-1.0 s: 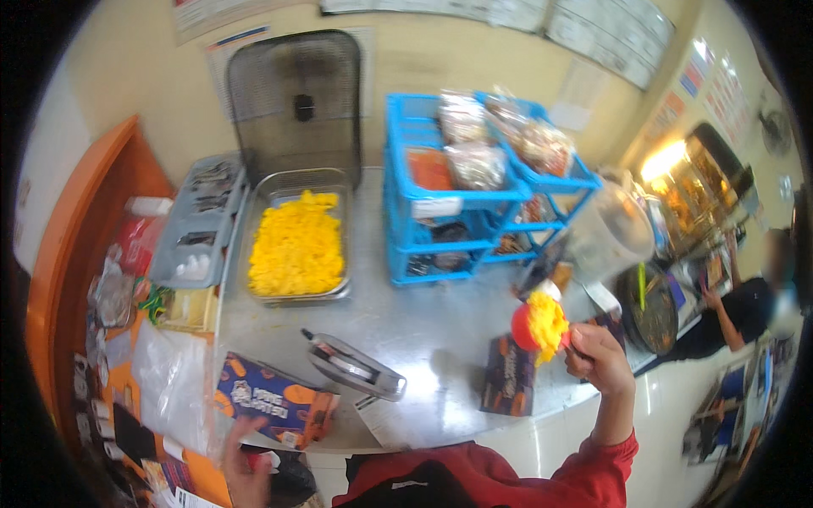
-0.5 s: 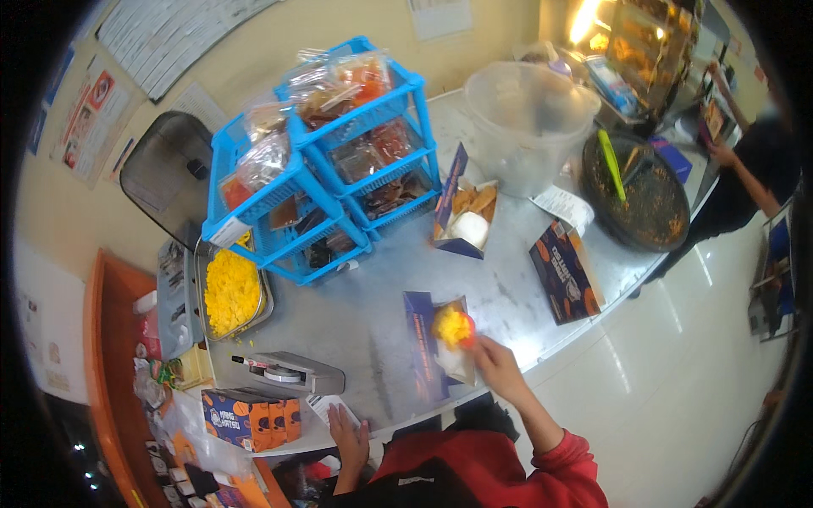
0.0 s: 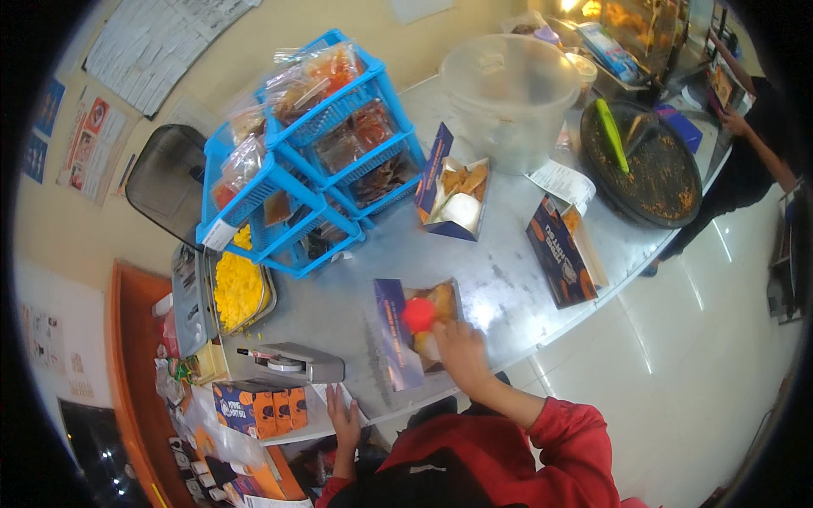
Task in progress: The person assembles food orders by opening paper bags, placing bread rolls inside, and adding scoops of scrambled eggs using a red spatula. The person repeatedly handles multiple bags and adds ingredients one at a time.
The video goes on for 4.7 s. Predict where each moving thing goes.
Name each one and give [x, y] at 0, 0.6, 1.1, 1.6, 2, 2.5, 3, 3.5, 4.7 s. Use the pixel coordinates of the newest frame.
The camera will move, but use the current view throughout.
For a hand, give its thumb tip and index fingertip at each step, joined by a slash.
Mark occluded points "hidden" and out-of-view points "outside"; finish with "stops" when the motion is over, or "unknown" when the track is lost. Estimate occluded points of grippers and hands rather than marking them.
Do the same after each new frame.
red plastic scoop: [419, 315] [428, 259] [259, 271] [276, 300] [265, 309] [267, 304] [265, 270] [480, 193] [227, 257]
left hand: [354, 404]/[340, 387] [365, 406]/[357, 398] [285, 428]/[268, 430] [222, 369]/[215, 360] [245, 329]/[237, 318] [244, 330]/[232, 315] [203, 423]/[191, 412] [406, 412]/[393, 391] [438, 378]/[428, 358]
right hand: [446, 343]/[441, 328] [427, 295]/[429, 291] [251, 283]/[249, 282] [262, 314]/[263, 307] [254, 315]/[254, 311] [242, 302]/[252, 305] [246, 268]/[259, 279] [488, 205]/[484, 209] [233, 289]/[228, 265]

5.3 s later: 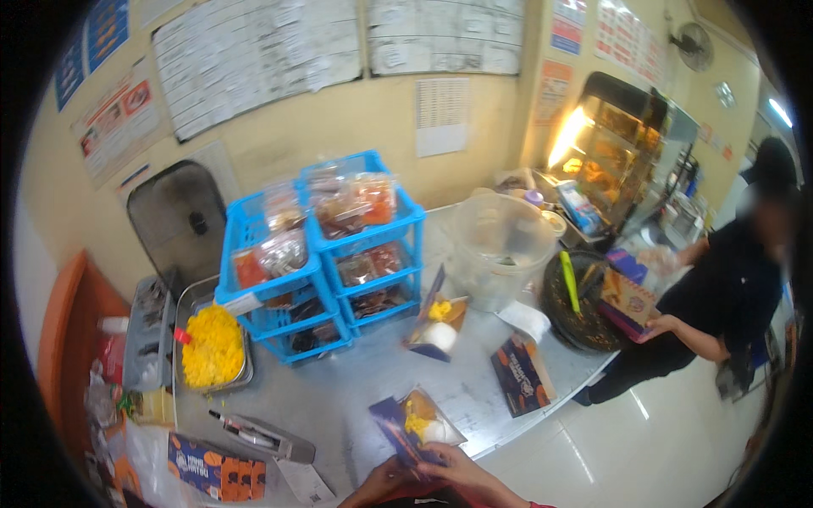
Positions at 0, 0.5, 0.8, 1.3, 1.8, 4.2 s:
navy and orange paper food box: [417, 428] [414, 443] [426, 457] [436, 443] [436, 450] [377, 472]
left hand: [400, 465]/[403, 459] [369, 405]/[392, 426] [369, 443]/[377, 438] [394, 419]/[386, 419] [435, 439]/[425, 426] [368, 461]/[361, 469]
right hand: [426, 466]/[415, 455] [436, 487]/[423, 472] [462, 492]/[445, 474] [470, 432]/[468, 421] [456, 426]/[462, 418] [318, 441]/[316, 434]

